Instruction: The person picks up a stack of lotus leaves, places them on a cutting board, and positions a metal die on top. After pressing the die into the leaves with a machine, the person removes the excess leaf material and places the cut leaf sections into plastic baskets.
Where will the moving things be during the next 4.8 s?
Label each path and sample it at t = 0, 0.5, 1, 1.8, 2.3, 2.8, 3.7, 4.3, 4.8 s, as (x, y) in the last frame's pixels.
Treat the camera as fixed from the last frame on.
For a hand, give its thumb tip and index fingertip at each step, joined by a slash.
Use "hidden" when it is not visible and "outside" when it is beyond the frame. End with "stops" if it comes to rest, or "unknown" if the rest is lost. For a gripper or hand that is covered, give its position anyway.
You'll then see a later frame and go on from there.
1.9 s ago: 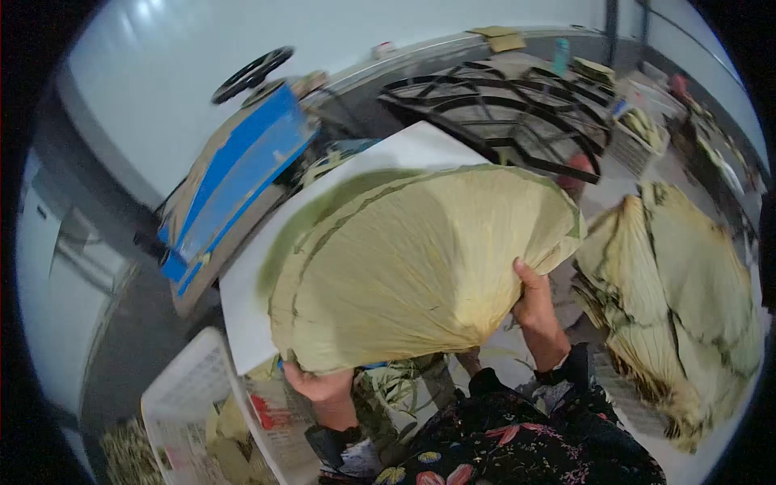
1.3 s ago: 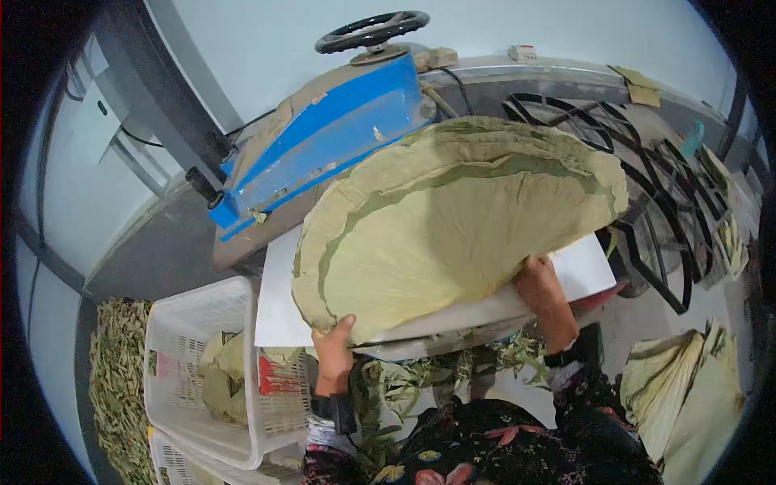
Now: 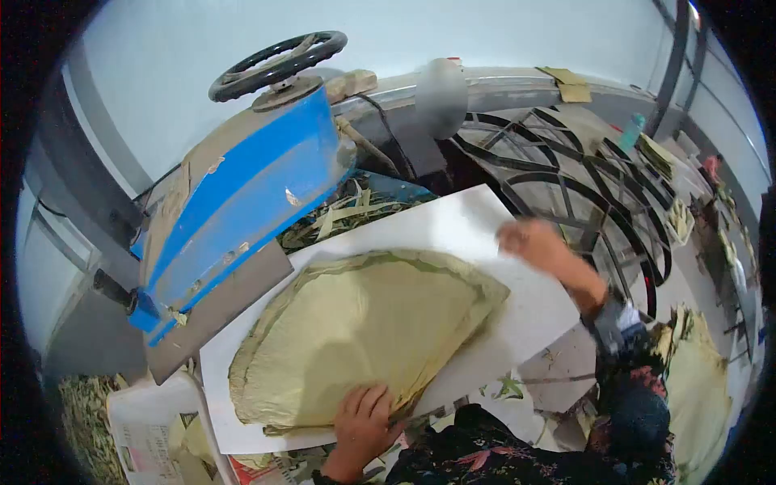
stack of dried lotus leaves: (358, 339) (363, 317) (347, 343) (331, 357) (342, 354) (341, 349) (372, 355) (487, 304) (487, 304)
small fan-shaped metal die: (521, 145) (508, 147) (503, 141) (340, 341) (346, 338) (330, 337) (361, 331) hidden hidden
blue press swing arm: (236, 206) (236, 206) (236, 206) (236, 206) (236, 206) (236, 206) (238, 265) (294, 279) (301, 272)
left hand: (399, 420)/(390, 397) (394, 419)/(387, 394) (397, 418)/(387, 396) (394, 424)/(389, 404) (394, 424)/(388, 406) (152, 347)/(123, 336) (132, 367)/(136, 352) (114, 363)/(131, 345) (123, 377)/(132, 355)
right hand: (503, 247)/(503, 240) (509, 153)/(514, 143) (520, 135)/(518, 124) (376, 320)/(369, 306) (380, 324)/(370, 310) (383, 435)/(359, 402) (378, 437)/(355, 407) (300, 419)/(287, 405) (482, 364)/(484, 343)

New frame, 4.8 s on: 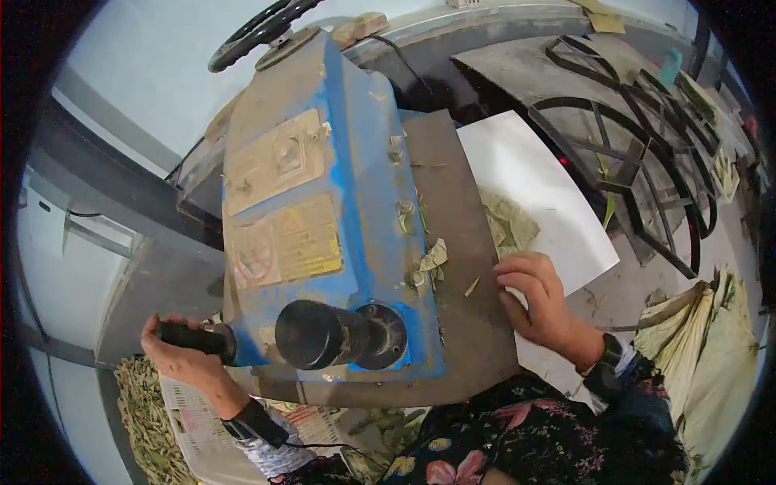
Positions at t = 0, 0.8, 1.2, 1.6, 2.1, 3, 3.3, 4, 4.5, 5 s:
stack of dried lotus leaves: (509, 227) (464, 257) (445, 260) (448, 247) (277, 312) stops
small fan-shaped metal die: hidden (442, 249) (432, 250) (434, 239) (346, 264) stops
blue press swing arm: (321, 212) (292, 225) (292, 230) (288, 227) (296, 219) (339, 208) (338, 216) (284, 224) (231, 220) (210, 194)
left hand: (149, 332)/(158, 312) (131, 294)/(146, 284) (128, 292)/(146, 282) (128, 289)/(148, 283) (135, 318)/(156, 307) (170, 339)/(182, 318) (183, 341)/(194, 323) (149, 321)/(160, 310) (222, 329)/(178, 319) (370, 339)/(381, 315)
right hand: (501, 302)/(498, 278) (441, 330)/(410, 317) (434, 323)/(411, 319) (422, 313)/(400, 304) (394, 350)/(381, 278) (361, 305)/(348, 322) (380, 302)/(366, 320) (273, 370)/(270, 327) (480, 207)/(513, 181) (484, 211)/(495, 195)

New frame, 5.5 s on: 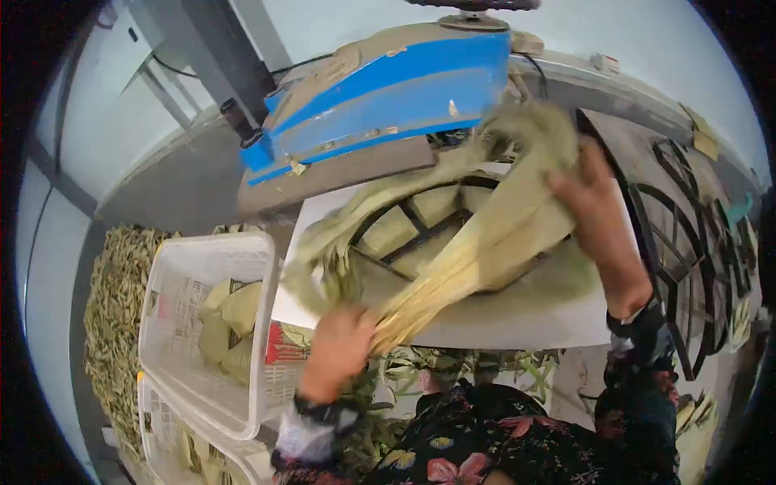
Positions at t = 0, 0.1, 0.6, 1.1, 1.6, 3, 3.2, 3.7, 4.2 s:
small fan-shaped metal die: (430, 228) (430, 228) (430, 228) (430, 228) (459, 230) (454, 236) (458, 239) (486, 231) (489, 247)
large loop of leaf trimmings: (467, 249) (399, 281) hidden hidden hidden hidden hidden hidden hidden
curved strip of leaf trimmings: hidden hidden (428, 179) (390, 205) hidden hidden hidden hidden hidden
left hand: (372, 333)/(377, 313) (341, 389)/(343, 370) (426, 318)/(424, 281) (452, 319)/(447, 279) (389, 357)/(401, 330) (425, 250)/(456, 238) (426, 256)/(460, 248) (442, 252)/(467, 233) (440, 289)/(427, 248)
right hand: (548, 184)/(549, 154) (521, 221)/(522, 195) (527, 193)/(541, 195) (465, 317)/(463, 308) (491, 238)/(493, 216) (492, 244)/(494, 239) (488, 256)/(488, 244) (503, 249)/(504, 243) (498, 257)/(501, 256)

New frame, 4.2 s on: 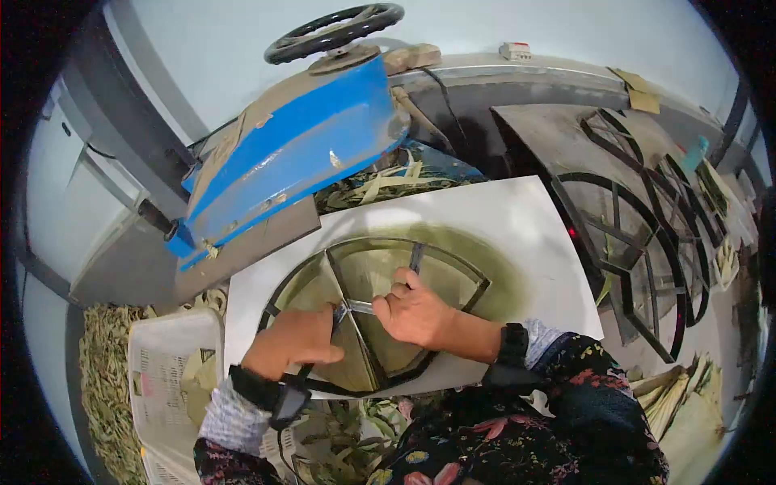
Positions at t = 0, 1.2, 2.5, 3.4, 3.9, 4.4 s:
stack of dried lotus leaves: (376, 315) (370, 300) (339, 412) outside outside hidden
small fan-shaped metal die: (361, 313) (569, 141) hidden hidden hidden hidden
left hand: (337, 352)/(323, 314) (428, 326)/(422, 306) (339, 452)/(330, 433) outside outside unknown
right hand: (390, 311)/(391, 309) (581, 138)/(584, 133) (336, 368)/(330, 346) outside outside unknown

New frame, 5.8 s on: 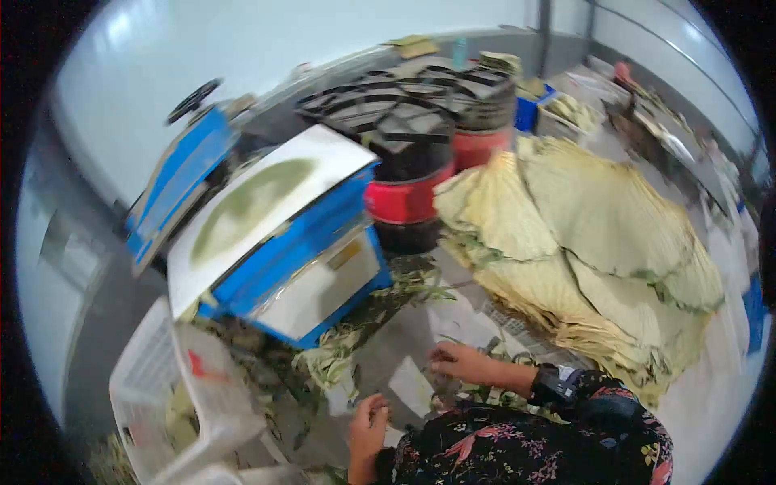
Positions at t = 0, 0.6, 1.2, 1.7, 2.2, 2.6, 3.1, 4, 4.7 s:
stack of large dried lotus leaves: (594, 212) (594, 212) (584, 203) (592, 190) (612, 191) (526, 278) (462, 172) (406, 176) (261, 128)
left hand: (382, 410)/(378, 400) (440, 331)/(445, 323) (552, 256)/(563, 238) (558, 255)/(565, 238) (553, 252)/(558, 237) (464, 261)/(483, 268) (393, 205)/(385, 180) (321, 194)/(336, 190) (194, 224)/(201, 207)
right hand: (432, 369)/(430, 360) (601, 264)/(609, 259) (626, 177)/(644, 173) (634, 158)/(639, 166) (637, 175)/(653, 134) (485, 331)/(487, 301) (415, 305)/(436, 239) (450, 192)/(453, 187) (376, 158)/(359, 150)

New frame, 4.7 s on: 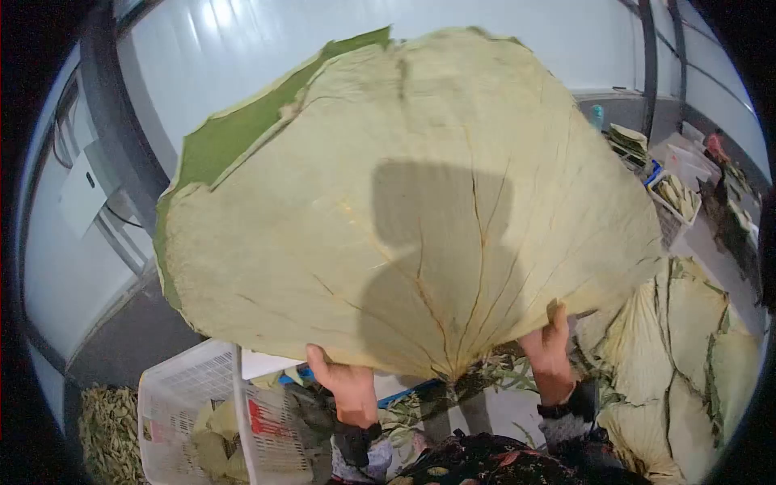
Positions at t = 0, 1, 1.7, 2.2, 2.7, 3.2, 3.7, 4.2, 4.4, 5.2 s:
stack of large dried lotus leaves: (412, 206) (332, 214) (337, 211) (334, 217) (315, 224) (343, 277) (354, 269) (353, 266) (343, 273) (318, 292)
large fan-shaped metal die: (549, 212) (549, 212) (549, 212) (549, 212) (549, 212) (549, 212) (549, 212) (537, 199) (522, 206) (340, 278)
left hand: (310, 347)/(318, 311) (238, 322)/(232, 306) (269, 318)/(257, 312) (267, 318)/(253, 308) (244, 319)/(236, 309) (263, 317)/(262, 313) (371, 343)/(358, 310) (371, 339)/(358, 309) (370, 340)/(358, 311) (364, 342)/(354, 318)
right hand: (567, 308)/(540, 279) (441, 211)/(444, 199) (446, 215)/(439, 204) (448, 212)/(443, 199) (430, 225)/(438, 214) (415, 262)/(421, 253) (422, 263)/(433, 253) (558, 214)/(561, 211) (551, 214)/(554, 209) (364, 265)/(363, 258)

